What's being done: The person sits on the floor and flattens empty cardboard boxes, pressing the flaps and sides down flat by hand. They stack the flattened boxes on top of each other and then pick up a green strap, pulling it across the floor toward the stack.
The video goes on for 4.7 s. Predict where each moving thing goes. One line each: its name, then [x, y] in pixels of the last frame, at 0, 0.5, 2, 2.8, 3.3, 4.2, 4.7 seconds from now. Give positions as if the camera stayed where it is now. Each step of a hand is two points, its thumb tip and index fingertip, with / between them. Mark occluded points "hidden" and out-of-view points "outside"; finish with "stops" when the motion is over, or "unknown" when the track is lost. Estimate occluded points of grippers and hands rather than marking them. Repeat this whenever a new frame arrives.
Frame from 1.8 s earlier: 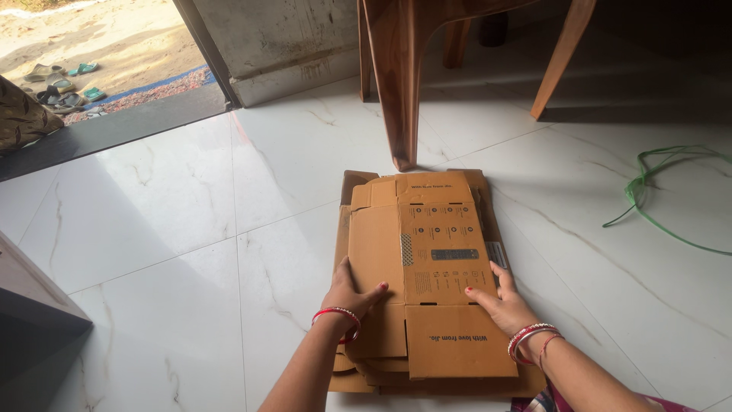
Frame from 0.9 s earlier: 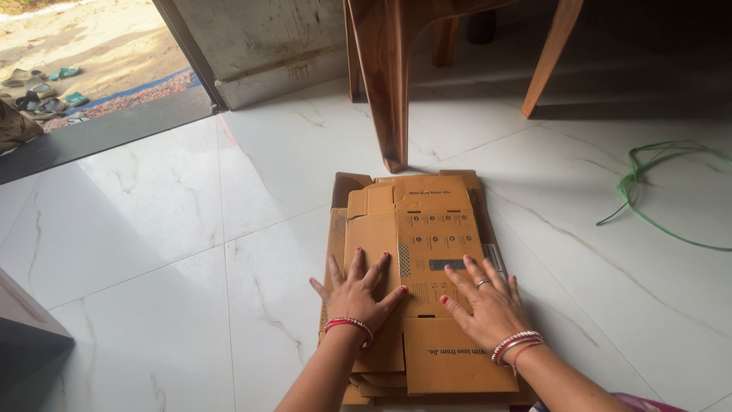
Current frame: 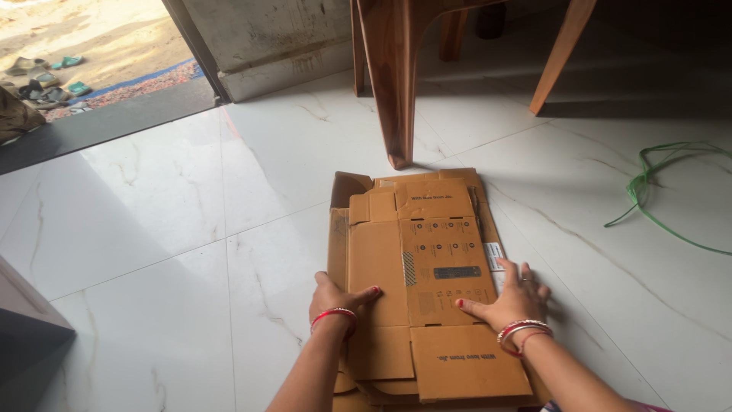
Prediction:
stack of flattened brown cardboard boxes: [421, 288] [440, 262] [435, 283] [431, 277] [437, 287] stops
green plastic strap: [658, 189] [658, 189] [658, 189] [645, 173] [613, 200] [420, 338] [349, 335]
left hand: [379, 289]/[334, 283] [392, 281]/[333, 263] [374, 297]/[350, 288] [374, 293]/[335, 279] [397, 289]/[364, 246] [416, 333]/[428, 326] [391, 284]/[410, 293]
right hand: [459, 303]/[494, 259] [476, 297]/[529, 254] [577, 218]/[604, 210] [587, 219]/[603, 210] [558, 274]/[570, 258] [430, 378]/[421, 331] [439, 339]/[433, 320]

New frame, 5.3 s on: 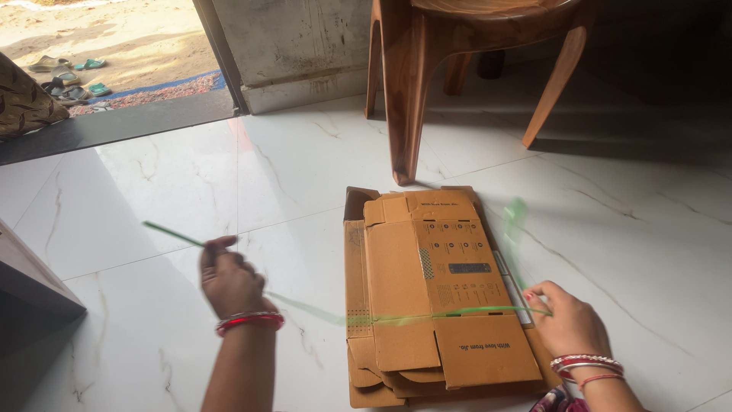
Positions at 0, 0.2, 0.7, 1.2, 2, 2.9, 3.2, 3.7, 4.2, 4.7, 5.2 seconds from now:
stack of flattened brown cardboard boxes: [437, 291] [437, 291] [437, 291] [437, 291] [437, 291] [437, 291] [437, 291] [437, 291] [437, 291] [422, 291] [278, 291]
green plastic strap: [406, 317] [426, 297] [478, 289] [424, 263] [471, 301] [457, 272] [471, 245] [558, 317] [579, 319] [553, 295] [467, 273]
left hand: [224, 246]/[236, 242] [243, 243]/[249, 235] [444, 322]/[442, 335] [331, 248]/[330, 253] [419, 318]/[393, 318] [401, 324]/[389, 333] [391, 307]/[385, 305] [404, 322]/[399, 301] [394, 303]/[374, 285] [381, 318]/[336, 289] [333, 304]/[308, 275]
right hand: [523, 299]/[528, 301] [507, 307]/[519, 303] [451, 306]/[453, 304] [505, 288]/[502, 293] [483, 307]/[484, 274] [556, 274]/[544, 276] [515, 293]/[554, 256] [464, 324]/[452, 293] [482, 283]/[484, 282] [481, 299]/[487, 298] [362, 319]/[366, 316]

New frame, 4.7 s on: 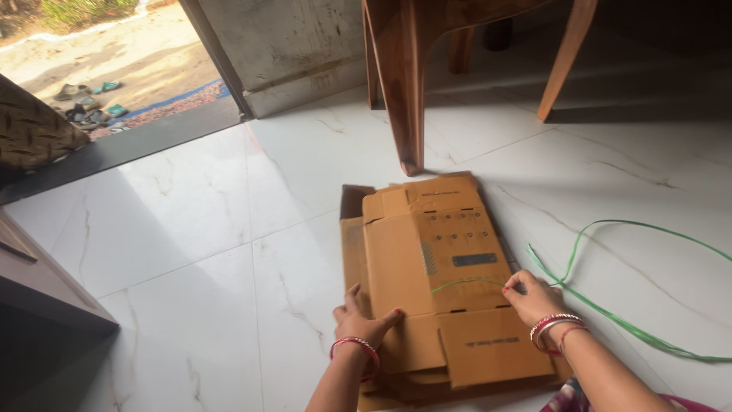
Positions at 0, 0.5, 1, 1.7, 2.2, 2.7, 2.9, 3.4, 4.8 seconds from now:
stack of flattened brown cardboard boxes: [437, 286] [291, 296] [269, 299] stops
green plastic strap: [583, 280] [486, 264] [465, 248] [523, 203] [473, 228] [464, 222] [464, 222] [478, 235] [544, 214]
left hand: [397, 317]/[351, 289] [347, 305]/[320, 277] [426, 320]/[424, 307] [366, 295]/[354, 308] [394, 293]/[373, 272] [409, 332]/[403, 306] [409, 318]/[395, 296] [450, 320]/[436, 292] [431, 270]/[436, 268]
right hand: [503, 290]/[509, 288] [378, 318]/[382, 314] [474, 315]/[467, 300] [672, 244]/[705, 232] [499, 293]/[482, 255] [451, 297]/[438, 264] [449, 301]/[439, 262] [452, 322]/[445, 301] unknown

